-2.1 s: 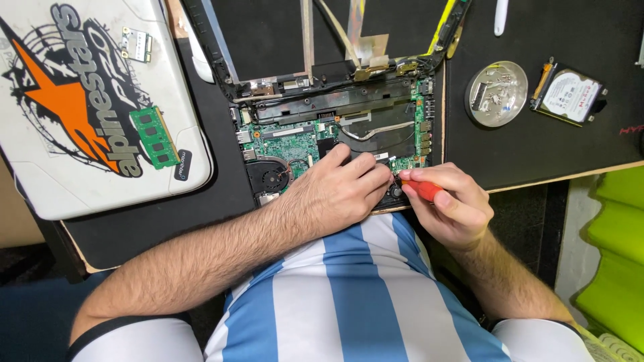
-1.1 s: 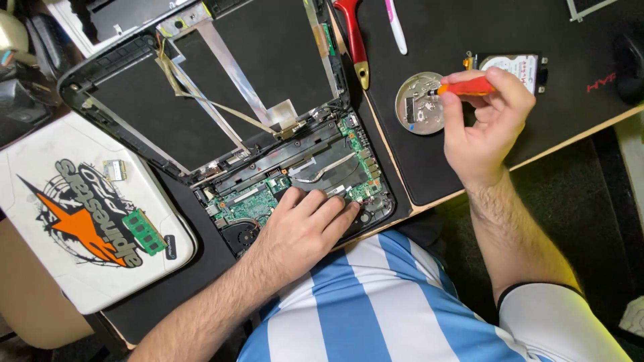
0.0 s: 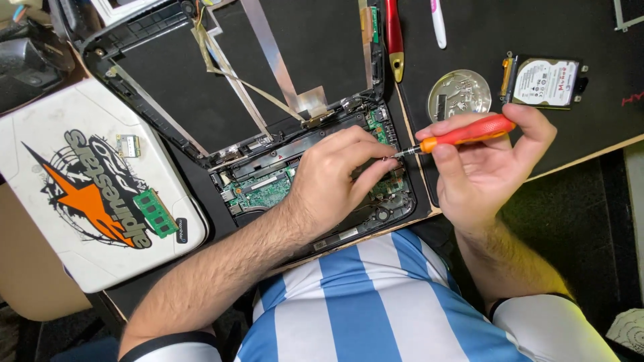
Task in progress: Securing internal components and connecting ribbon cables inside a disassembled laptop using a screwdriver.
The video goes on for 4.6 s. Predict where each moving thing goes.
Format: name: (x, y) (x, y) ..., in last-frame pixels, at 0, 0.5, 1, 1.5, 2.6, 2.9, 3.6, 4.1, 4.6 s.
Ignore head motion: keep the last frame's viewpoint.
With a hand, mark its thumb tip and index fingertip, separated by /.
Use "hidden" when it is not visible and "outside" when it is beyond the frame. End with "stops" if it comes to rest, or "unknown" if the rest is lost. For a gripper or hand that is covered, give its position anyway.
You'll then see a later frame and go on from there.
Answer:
red and orange screwdriver: (461, 136) (462, 147) (469, 120) (413, 100) (385, 116) (395, 113) (384, 119) (384, 114) (391, 112)
left hand: (395, 162)/(394, 153) (401, 171)/(392, 157) (386, 176)/(372, 144) (388, 179)/(374, 131) (385, 177)/(369, 124) (386, 176)/(369, 122) (380, 175)/(371, 123) stops
right hand: (440, 143)/(503, 114) (439, 156)/(506, 130) (443, 125)/(517, 103) (396, 107)/(440, 91) (373, 114)/(398, 115) (373, 111)/(410, 116) (369, 117)/(392, 113) (373, 116)/(393, 108) (374, 117)/(407, 107)

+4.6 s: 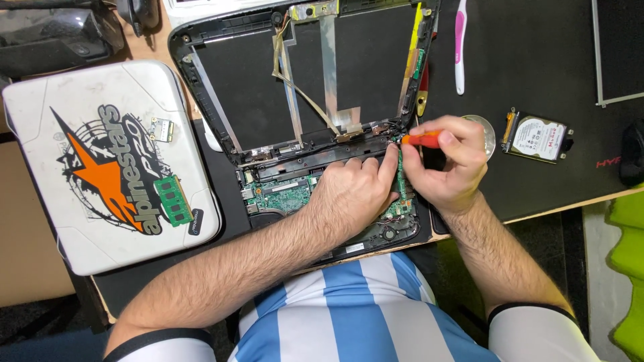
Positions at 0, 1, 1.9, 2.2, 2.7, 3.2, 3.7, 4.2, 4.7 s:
red and orange screwdriver: (423, 140) (419, 139) (420, 143) (422, 141) (415, 142) (417, 142) (417, 145) (420, 144) (464, 160)
left hand: (389, 196)/(393, 146) (389, 196)/(393, 146) (389, 196)/(392, 146) (389, 197)/(393, 147) (388, 197)/(392, 147) (388, 197)/(393, 146) (388, 197)/(393, 147) (388, 200)/(392, 149) (306, 204)/(308, 194)
right hand: (404, 141)/(439, 137) (403, 142)/(432, 134) (407, 141)/(438, 140) (409, 138)/(439, 136) (400, 140)/(424, 138) (404, 137)/(434, 140) (402, 138)/(430, 142) (401, 141)/(432, 141) (439, 157)/(493, 142)

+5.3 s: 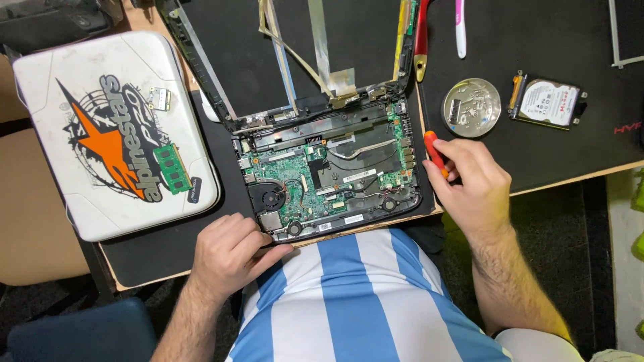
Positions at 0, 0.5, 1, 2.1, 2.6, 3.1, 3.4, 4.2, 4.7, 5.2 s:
left hand: (291, 242)/(265, 245) (287, 239)/(255, 246) (312, 208)/(297, 216) (322, 199)/(318, 201) (322, 198)/(320, 199) (322, 198)/(319, 200) (323, 197)/(322, 199) (325, 202)/(321, 199) stops
right hand: (432, 155)/(436, 140) (410, 185)/(413, 178) (352, 194)/(352, 190) (349, 192)/(337, 191) (340, 189)/(339, 191) (343, 191)/(339, 193) (345, 193)/(339, 195) (341, 192)/(339, 196) stops

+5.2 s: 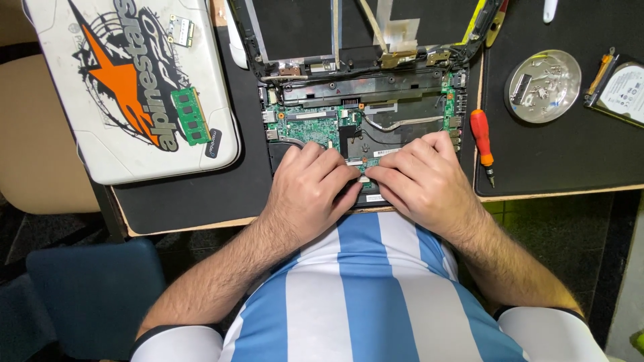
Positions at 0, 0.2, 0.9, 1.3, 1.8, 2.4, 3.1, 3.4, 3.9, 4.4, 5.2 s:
red and orange screwdriver: (482, 142) (482, 142) (482, 142) (482, 142) (482, 142) (482, 142) (482, 142) (482, 142) (482, 142) (495, 134) (481, 138)
left hand: (360, 177)/(352, 176) (361, 177)/(352, 178) (359, 175)/(355, 177) (360, 180)/(356, 175) (360, 180)/(356, 176) (361, 180)/(355, 175) (359, 176)/(354, 180) (362, 176)/(355, 179) (361, 179)/(351, 181) (373, 177)/(376, 175) (381, 195)/(380, 177)
right hand: (376, 172)/(373, 172) (377, 171)/(371, 171) (381, 170)/(377, 173) (380, 170)/(374, 174) (380, 170)/(375, 174) (381, 171)/(375, 173) (365, 175)/(372, 178) (368, 175)/(373, 175) (488, 149)/(498, 142) (488, 151)/(507, 126) (474, 145)/(490, 129)

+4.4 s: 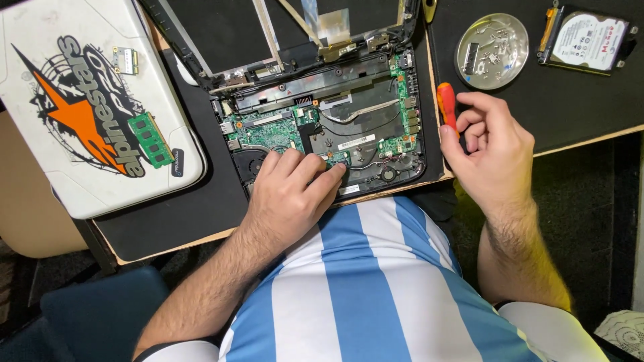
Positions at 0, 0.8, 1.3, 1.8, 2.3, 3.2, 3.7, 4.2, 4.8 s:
red and orange screwdriver: (448, 109) (436, 115) stops
left hand: (338, 171)/(339, 168) (349, 187)/(344, 170) (346, 186)/(339, 175) (392, 141)/(387, 150) (397, 138)/(381, 149) (396, 140)/(384, 148) (390, 140)/(386, 145) (392, 138)/(388, 146) (385, 136)/(380, 146)
right hand: (449, 126)/(461, 99) (436, 123)/(446, 104) (438, 124)/(452, 100) (441, 121)/(449, 103) stops

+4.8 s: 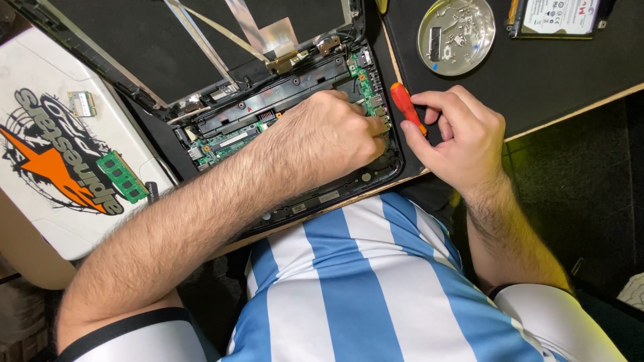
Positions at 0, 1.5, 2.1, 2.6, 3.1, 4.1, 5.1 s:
red and orange screwdriver: (408, 109) (404, 105) (404, 105) (404, 105) (404, 105) (456, 125) (423, 159)
left hand: (357, 139)/(352, 150) (366, 147)/(357, 148) (358, 138)/(358, 141) (354, 157)/(354, 156) (350, 170)/(358, 151) (364, 140)/(363, 145) (359, 130)/(360, 140)
right hand: (409, 116)/(414, 101) (383, 177)/(400, 127) (383, 181)/(401, 126) (382, 182)/(402, 127) (382, 183)/(401, 128) (439, 136)/(458, 118) (404, 164)/(433, 148)

